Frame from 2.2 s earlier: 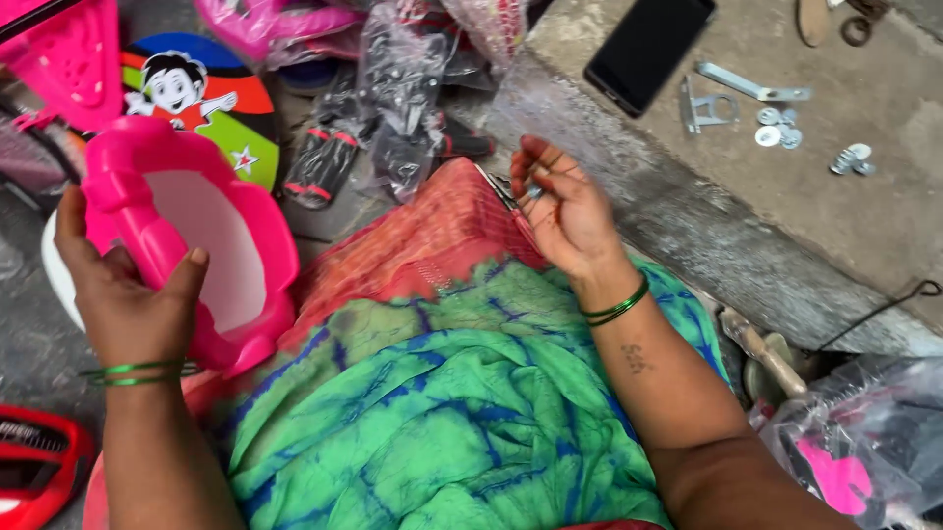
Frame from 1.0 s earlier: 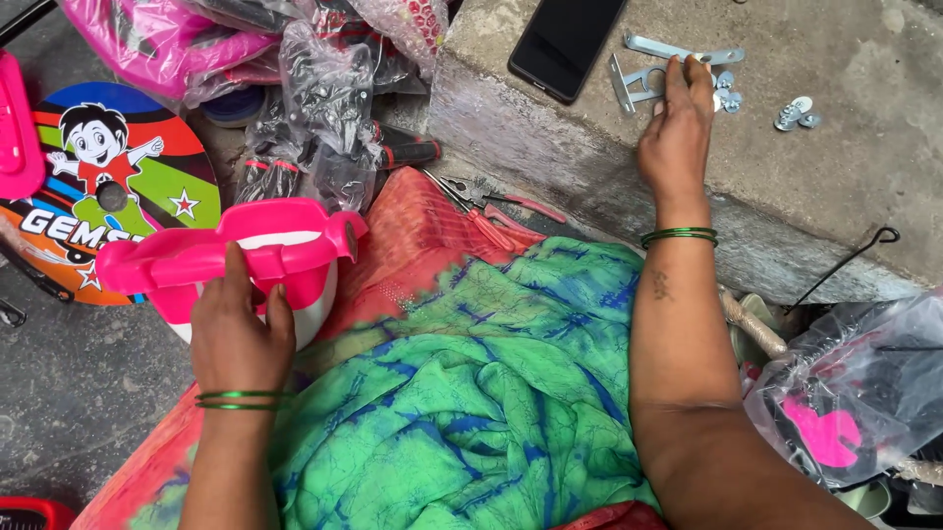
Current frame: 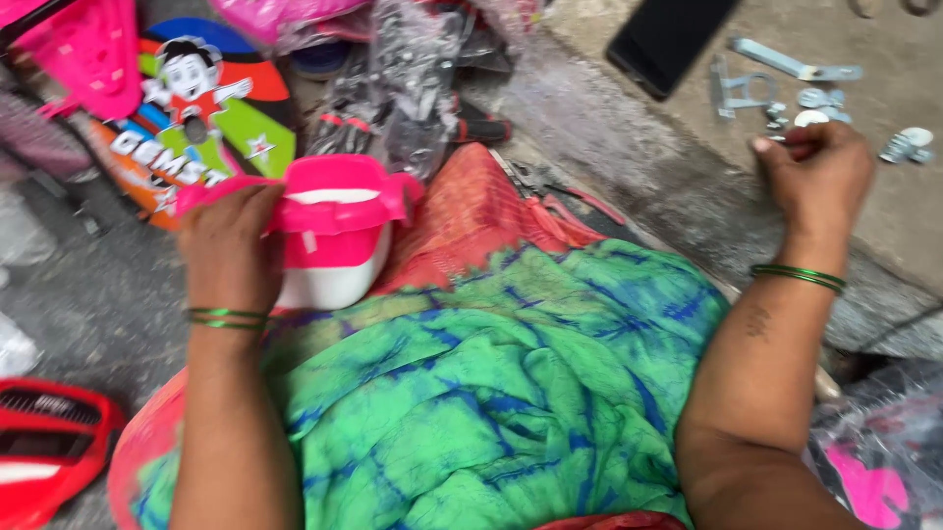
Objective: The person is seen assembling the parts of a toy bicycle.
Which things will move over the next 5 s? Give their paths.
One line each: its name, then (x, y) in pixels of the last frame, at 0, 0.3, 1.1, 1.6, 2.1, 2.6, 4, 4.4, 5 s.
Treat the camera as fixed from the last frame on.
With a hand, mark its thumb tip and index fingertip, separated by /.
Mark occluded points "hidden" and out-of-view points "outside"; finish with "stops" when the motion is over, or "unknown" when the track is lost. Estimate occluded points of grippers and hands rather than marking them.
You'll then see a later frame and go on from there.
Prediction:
small bolt with washer: (776, 138) (783, 127) (462, 244) (436, 250) (448, 257) (441, 263) stops
left hand: (280, 234)/(284, 185) (311, 223)/(304, 175) (444, 274)/(431, 239) (428, 259)/(421, 249) (445, 274)/(437, 258) (430, 264)/(432, 265) (424, 261)/(427, 262) stops
right hand: (766, 148)/(794, 144) (780, 138)/(797, 145) (481, 233)/(464, 235) (464, 249)/(455, 247) (457, 261)/(460, 248) (450, 270)/(449, 256) (449, 270)/(447, 253) (445, 270)/(447, 252) (442, 272)/(443, 245)

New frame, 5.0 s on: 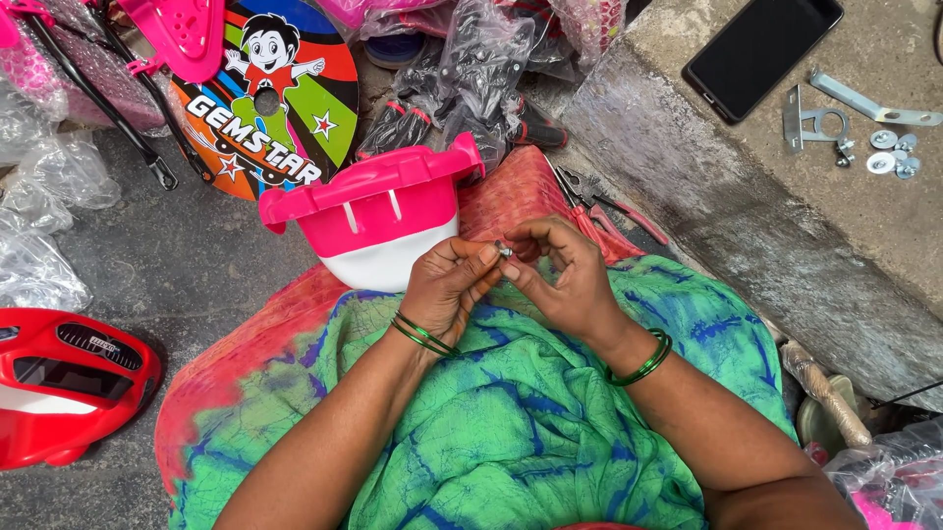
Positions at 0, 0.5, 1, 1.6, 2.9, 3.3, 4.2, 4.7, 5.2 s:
small bolt with washer: (504, 252) (505, 248) (504, 252) (507, 255) (509, 259) (508, 257) (519, 274) (508, 261) (354, 177)
left hand: (484, 252)/(487, 253) (486, 251)/(490, 252) (482, 255)/(485, 256) (485, 255)/(489, 258) (498, 256)/(505, 256) (500, 260)/(504, 259) (507, 276)/(514, 277) (498, 265)/(506, 266) (344, 185)/(342, 169)
right hand: (507, 265)/(512, 239) (510, 259)/(513, 240) (513, 265)/(519, 235) (514, 273)/(515, 240) (517, 264)/(516, 247) (506, 273)/(520, 252) (515, 285)/(524, 267) (582, 238)/(574, 225) (824, 141)/(854, 125)

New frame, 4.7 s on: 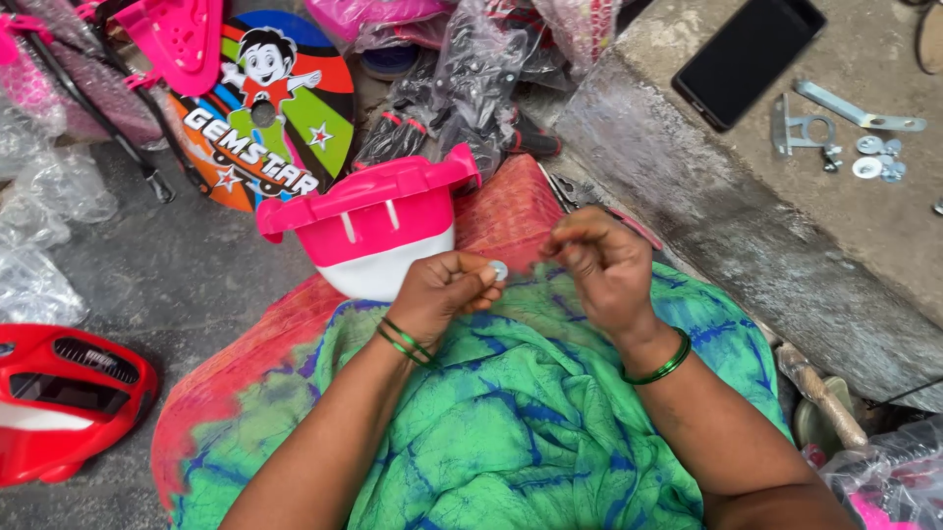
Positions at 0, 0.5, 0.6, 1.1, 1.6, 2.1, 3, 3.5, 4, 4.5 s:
pink and white plastic basket: (373, 224) (373, 224) (373, 224) (393, 236) (512, 226) (499, 229) (509, 213) (508, 211) (531, 203) (527, 213)
metal bracket with ring hole: (802, 128) (802, 128) (808, 132) (640, 214) (583, 267) (551, 271) (552, 256) (548, 254) (558, 251) (532, 268)
small bolt with washer: (498, 271) (342, 193) (317, 170) (395, 247) (515, 285) hidden hidden hidden hidden (515, 237)
left hand: (488, 276)/(496, 276) (333, 201)/(330, 185) (316, 183)/(314, 169) (392, 251)/(394, 240) (508, 294)/(506, 278) (477, 232)/(485, 228) (498, 241)/(489, 223) (496, 231)/(492, 224) (509, 244)/(513, 215) (497, 258)/(501, 229)
right hand: (568, 247)/(559, 235) (802, 148)/(830, 132) (788, 161)/(816, 146) (674, 200)/(678, 216) (537, 290)/(534, 274) (502, 297)/(500, 282) (494, 294)/(509, 272) (497, 292)/(506, 280) (498, 292)/(509, 279) (484, 366)/(480, 346)

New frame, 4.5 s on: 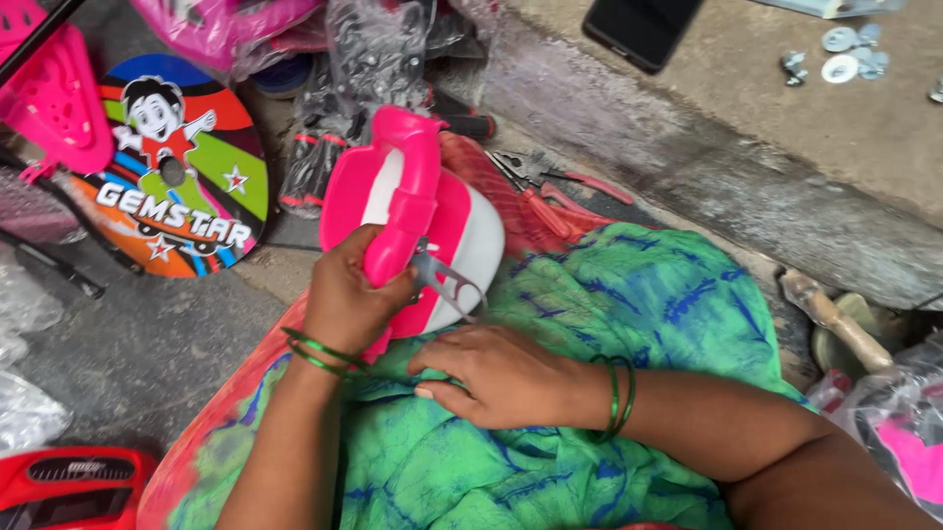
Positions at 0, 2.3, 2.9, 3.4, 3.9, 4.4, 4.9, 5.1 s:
pink and white plastic basket: (413, 228) (243, 276) (366, 242) (362, 245) stops
metal bracket with ring hole: (445, 280) (275, 306) (414, 274) (417, 283) stops
small bolt with washer: (429, 246) (235, 282) (383, 242) (382, 254) stops
left hand: (416, 273)/(413, 241) (239, 306)/(238, 282) (374, 265)/(374, 241) (376, 274)/(380, 247) stops
right hand: (423, 397)/(418, 375) outside (406, 249)/(391, 238) (389, 259)/(380, 247) (383, 265)/(367, 249) (384, 268)/(377, 242) stops

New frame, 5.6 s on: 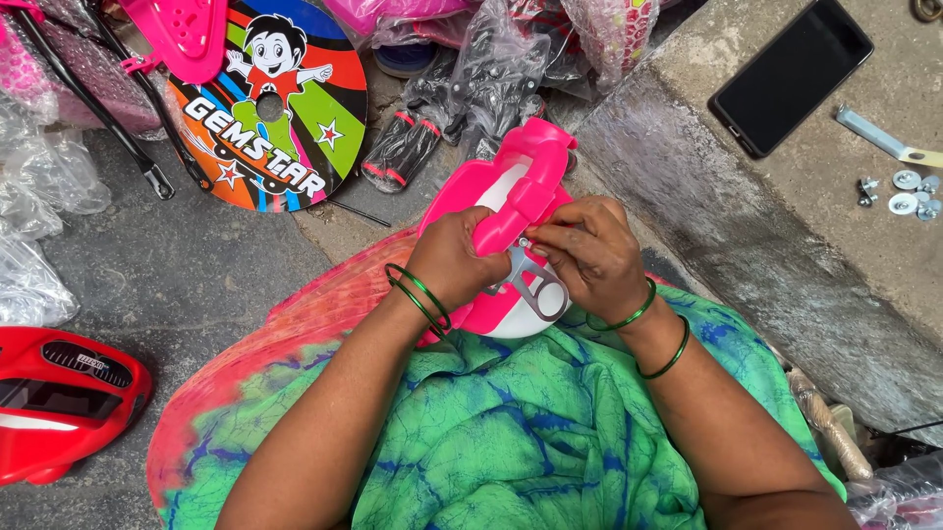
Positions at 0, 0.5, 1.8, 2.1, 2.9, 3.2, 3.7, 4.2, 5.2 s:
right hand: (533, 250)/(531, 229) (521, 256)/(531, 234) (531, 254)/(521, 233) (522, 258)/(533, 234) (525, 258)/(535, 240) (553, 253)/(521, 231) (566, 249)/(530, 247) (557, 244)/(518, 234) (557, 251)/(520, 244)

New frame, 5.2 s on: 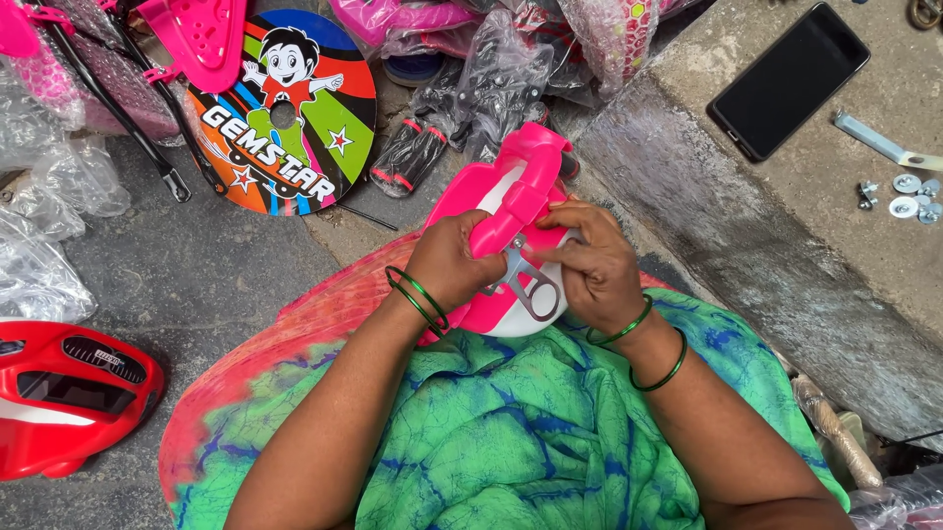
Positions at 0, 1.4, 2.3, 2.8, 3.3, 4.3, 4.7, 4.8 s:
metal bracket with ring hole: (529, 284) (531, 286) (524, 282) (526, 287) (523, 283) (507, 273) stops
left hand: (506, 258)/(507, 236) (506, 264)/(514, 232) (506, 265)/(512, 222) (508, 265)/(515, 205) (506, 266)/(518, 214) (478, 288)/(455, 202) (483, 268)/(454, 214) (482, 267)/(452, 214)
right hand: (560, 256)/(523, 248) (531, 248)/(537, 224) (522, 256)/(532, 227) (518, 255)/(542, 185) (510, 251)/(544, 185) (512, 246)/(516, 224) (516, 234)/(522, 218) (514, 236)/(519, 219)

